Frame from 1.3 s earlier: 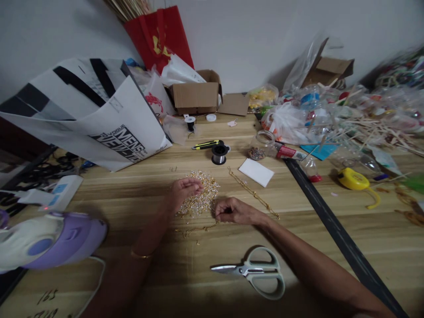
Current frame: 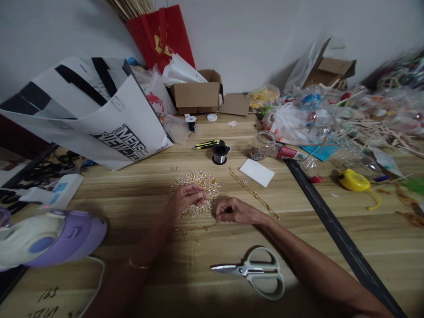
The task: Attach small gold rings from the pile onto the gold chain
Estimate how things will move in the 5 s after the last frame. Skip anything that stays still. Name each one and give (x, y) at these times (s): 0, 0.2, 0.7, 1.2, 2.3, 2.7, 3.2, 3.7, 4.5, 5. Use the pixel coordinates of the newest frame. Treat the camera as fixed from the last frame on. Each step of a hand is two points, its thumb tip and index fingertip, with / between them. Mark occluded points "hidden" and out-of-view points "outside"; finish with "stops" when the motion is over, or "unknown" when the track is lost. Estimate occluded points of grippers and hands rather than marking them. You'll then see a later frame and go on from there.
small gold ring: (205, 193) (206, 198) (209, 206) (208, 205) (207, 203) (202, 198) (199, 197) (205, 204) (214, 210) (215, 210)
left hand: (204, 194)/(204, 191) (207, 198)/(203, 198) (210, 209)/(209, 205) (208, 207)/(207, 202) (207, 204)/(205, 203) (202, 200)/(200, 200) (199, 198)/(197, 197) (207, 205)/(204, 207) (213, 212)/(214, 212) (214, 214)/(215, 212)

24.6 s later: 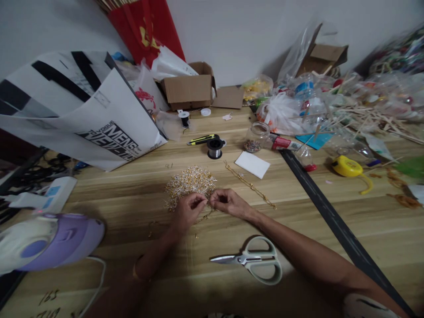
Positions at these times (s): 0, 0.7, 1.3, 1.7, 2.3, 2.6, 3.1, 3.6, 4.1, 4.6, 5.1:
left hand: (207, 202)/(206, 203) (208, 203)/(208, 204) (207, 203)/(209, 205) (207, 205)/(210, 206) (209, 206)/(211, 206) (209, 208)/(211, 208) (209, 208)/(211, 208) (210, 207)/(212, 207) (211, 207)/(213, 209) (208, 207)/(209, 211) (208, 205)/(207, 209)
right hand: (210, 205)/(214, 207) (210, 205)/(214, 207) (209, 204)/(212, 205) (209, 204)/(211, 204) (210, 204)/(213, 204) (211, 206)/(213, 205) (210, 205)/(214, 206) (211, 201)/(214, 203) (211, 202)/(213, 203) (214, 198)/(214, 200) (209, 216)/(210, 206)

